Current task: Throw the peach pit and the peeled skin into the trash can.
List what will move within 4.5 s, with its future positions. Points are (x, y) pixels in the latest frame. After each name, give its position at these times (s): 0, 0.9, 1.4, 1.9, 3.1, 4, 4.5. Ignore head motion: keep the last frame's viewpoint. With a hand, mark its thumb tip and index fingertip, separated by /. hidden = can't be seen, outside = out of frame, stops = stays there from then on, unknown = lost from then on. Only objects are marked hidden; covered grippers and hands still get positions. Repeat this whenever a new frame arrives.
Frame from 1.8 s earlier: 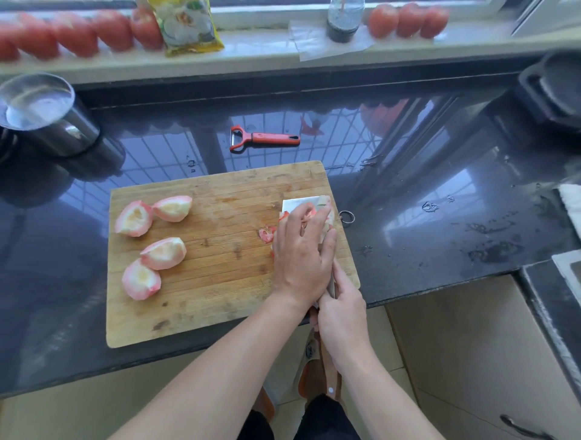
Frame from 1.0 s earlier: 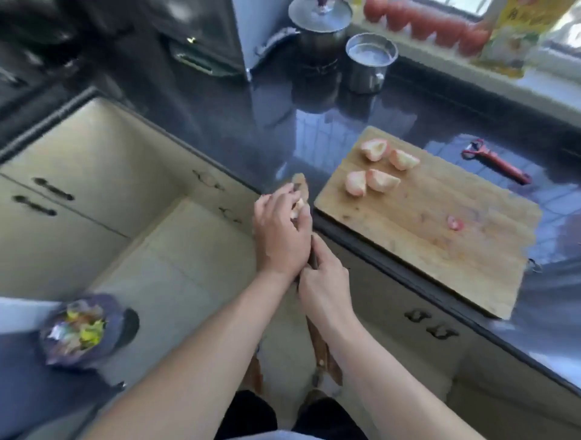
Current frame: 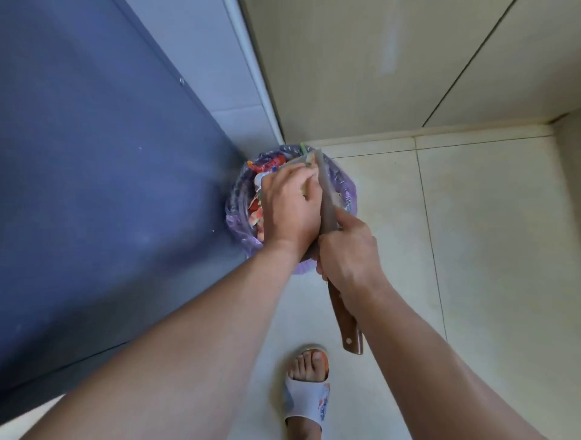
cleaver with wooden handle: (327, 209) (317, 201) (318, 193) hidden hidden hidden hidden
pile of peach peels and pit: (307, 168) (267, 209) stops
left hand: (309, 179)/(316, 173) (199, 136)/(240, 146) (165, 118)/(211, 129) outside unknown
right hand: (331, 251)/(312, 215) (356, 250)/(327, 205) (351, 232)/(333, 193) unknown

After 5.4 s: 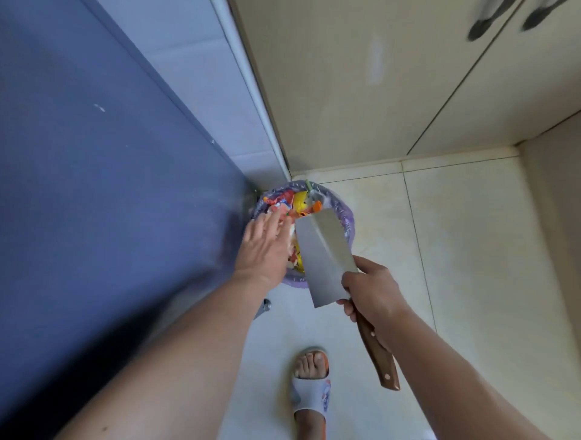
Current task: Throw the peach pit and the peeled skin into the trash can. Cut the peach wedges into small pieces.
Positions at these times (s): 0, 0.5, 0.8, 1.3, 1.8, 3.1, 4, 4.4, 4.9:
cleaver with wooden handle: (329, 261) (372, 267) (485, 354) hidden hidden hidden hidden hidden hidden
left hand: (276, 256)/(286, 213) (276, 263)/(280, 235) (340, 310)/(324, 281) unknown
right hand: (351, 284)/(335, 264) (402, 297)/(379, 273) (536, 417)/(496, 376) unknown

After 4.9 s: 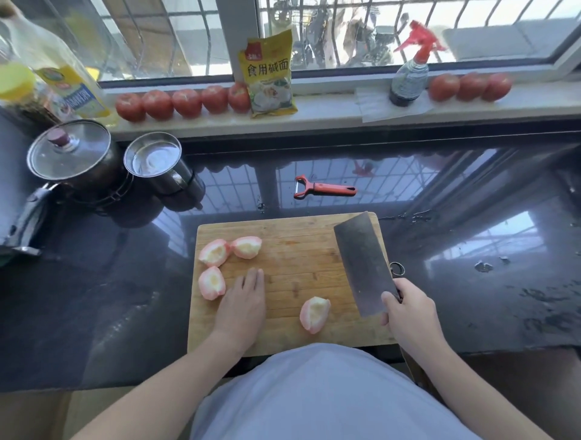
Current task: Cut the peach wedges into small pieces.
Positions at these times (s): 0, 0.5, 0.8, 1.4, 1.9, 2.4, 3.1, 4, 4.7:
cleaver with wooden handle: (366, 268) (390, 265) (446, 272) (412, 281) (338, 272) (397, 230) (373, 260) (371, 218) (383, 229)
peeled peach wedge: (314, 314) (314, 314) (314, 314) (314, 314) (318, 308) (311, 307) (309, 308) (315, 306) (281, 302)
left hand: (255, 293)/(257, 266) (303, 269)/(314, 254) (359, 248)/(354, 252) (278, 289)/(276, 310) (322, 315)/(325, 299) (296, 309)/(308, 292) (322, 246)/(332, 245) (302, 319)/(305, 310) (274, 316)/(275, 308)
right hand: (392, 298)/(386, 302) (414, 298)/(406, 300) (467, 307)/(456, 305) (436, 316)/(428, 319) (369, 291)/(367, 295) (422, 262)/(415, 266) (420, 289)/(400, 264) (397, 225)/(416, 237) (391, 243)/(385, 256)

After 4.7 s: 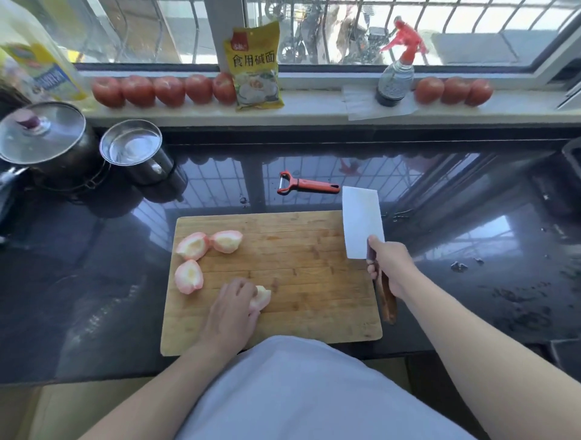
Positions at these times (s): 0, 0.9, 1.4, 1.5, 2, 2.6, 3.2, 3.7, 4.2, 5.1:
cleaver with wooden handle: (363, 227) (383, 281) (317, 267) (307, 275) (302, 289) (298, 296) (322, 266) (357, 275) (323, 284) (322, 289)
peeled peach wedge: (259, 298) (268, 293) (284, 290) (284, 292) (283, 291) (283, 295) (260, 293) (241, 291) stops
peach chunk: hidden hidden hidden hidden hidden (291, 281) (291, 281) (301, 291) (295, 298) (300, 295)
left hand: (252, 312)/(252, 303) (268, 300)/(266, 289) (287, 296)/(282, 287) (285, 300)/(282, 290) (287, 297)/(277, 292) (287, 306)/(275, 299) (261, 308)/(262, 285) (302, 288)/(303, 289) (290, 293)/(287, 295) (303, 291)/(296, 294)
right hand: (371, 241)/(365, 254) (391, 301)/(392, 320) (346, 301)/(353, 313) (342, 308)/(348, 318) (338, 323)/(337, 323) (339, 331)/(333, 326) (345, 300)/(349, 309) (375, 310)/(383, 320) (352, 314)/(358, 319) (350, 321)/(357, 326)

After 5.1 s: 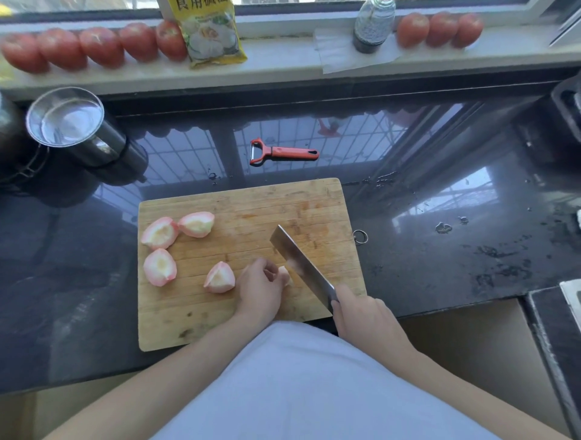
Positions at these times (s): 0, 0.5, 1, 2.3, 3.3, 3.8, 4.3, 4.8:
cleaver with wooden handle: (305, 269) (296, 276) (301, 280) (276, 261) (295, 280) (304, 257) (296, 280) (293, 265)
small peach slice: hidden hidden hidden (280, 258) (280, 258) (304, 241) stops
left hand: (286, 270)/(278, 274) (278, 274)/(272, 276) (280, 269)/(276, 276) (275, 276)/(279, 270) (281, 275)/(281, 271) stops
right hand: (335, 299)/(343, 304) (342, 331)/(342, 318) (353, 348)/(346, 327) (321, 295)/(320, 291) (341, 313)/(340, 305) (335, 285)/(341, 289) (348, 322)/(346, 309) (333, 304)/(337, 300)

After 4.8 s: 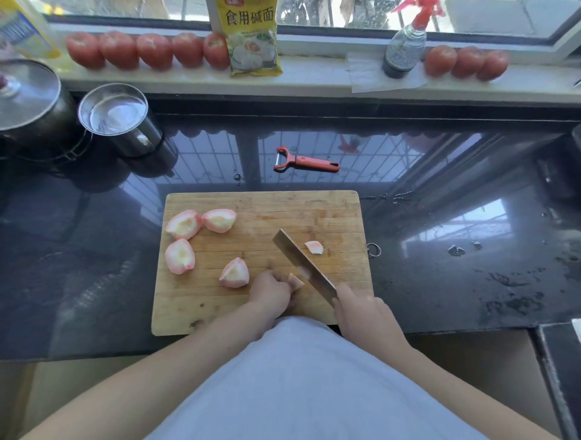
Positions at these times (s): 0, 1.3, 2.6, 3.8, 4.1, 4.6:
cleaver with wooden handle: (307, 268) (308, 283) (305, 288) (303, 269) (303, 276) (302, 281)
left hand: (292, 280)/(288, 285) (293, 278)/(290, 288) (293, 285)/(299, 299) (291, 283)/(301, 291) stops
right hand: (342, 310)/(347, 306) (349, 334)/(352, 325) (355, 324)/(357, 321) (335, 299)/(340, 303) (345, 324)/(344, 316) (364, 326)/(354, 311)

